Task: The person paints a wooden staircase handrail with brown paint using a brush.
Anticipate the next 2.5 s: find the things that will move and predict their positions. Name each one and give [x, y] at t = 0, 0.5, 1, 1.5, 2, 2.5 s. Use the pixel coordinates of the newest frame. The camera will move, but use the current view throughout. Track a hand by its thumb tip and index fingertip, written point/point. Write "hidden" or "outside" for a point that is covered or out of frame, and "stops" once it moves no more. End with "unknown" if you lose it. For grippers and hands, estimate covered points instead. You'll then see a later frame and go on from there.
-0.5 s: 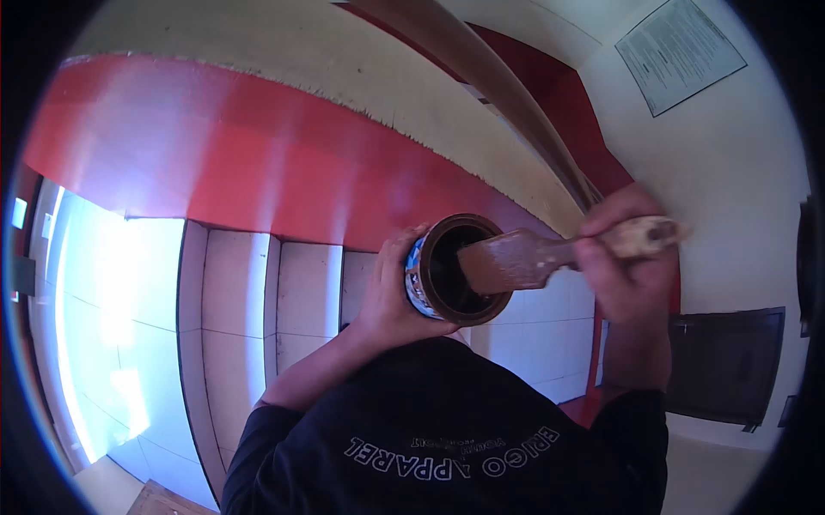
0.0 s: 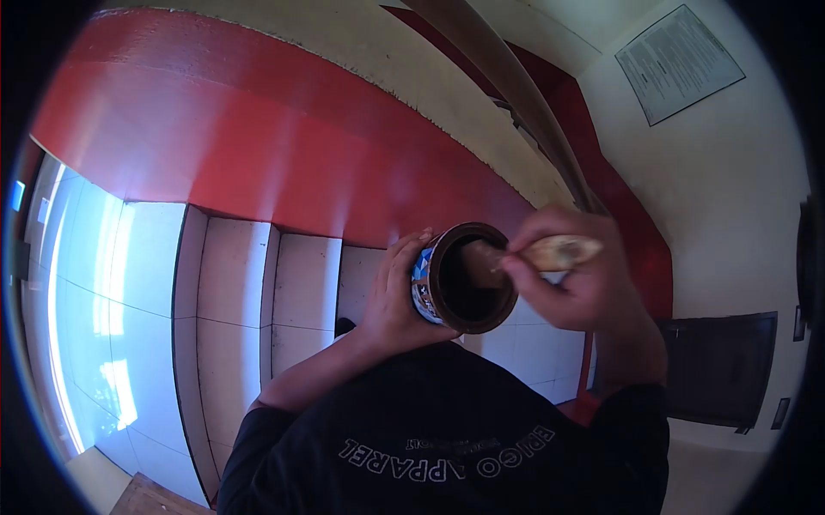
open paint can with blue label: [464, 278] [461, 268] [468, 255] [437, 239] [388, 190] [279, 269]
wooden-handled paintbrush: [522, 260] [575, 235] [573, 234] [562, 227] [525, 147] [578, 147]
left hand: [462, 322]/[425, 237] [460, 316]/[420, 229] [467, 300]/[429, 218] [447, 288]/[391, 206] [426, 254]/[340, 165] [329, 318]/[247, 252]
right hand: [512, 264]/[520, 257] [617, 210]/[621, 204] [611, 213]/[611, 212] [597, 201]/[595, 200] [553, 165]/[546, 157] [585, 150]/[588, 154]

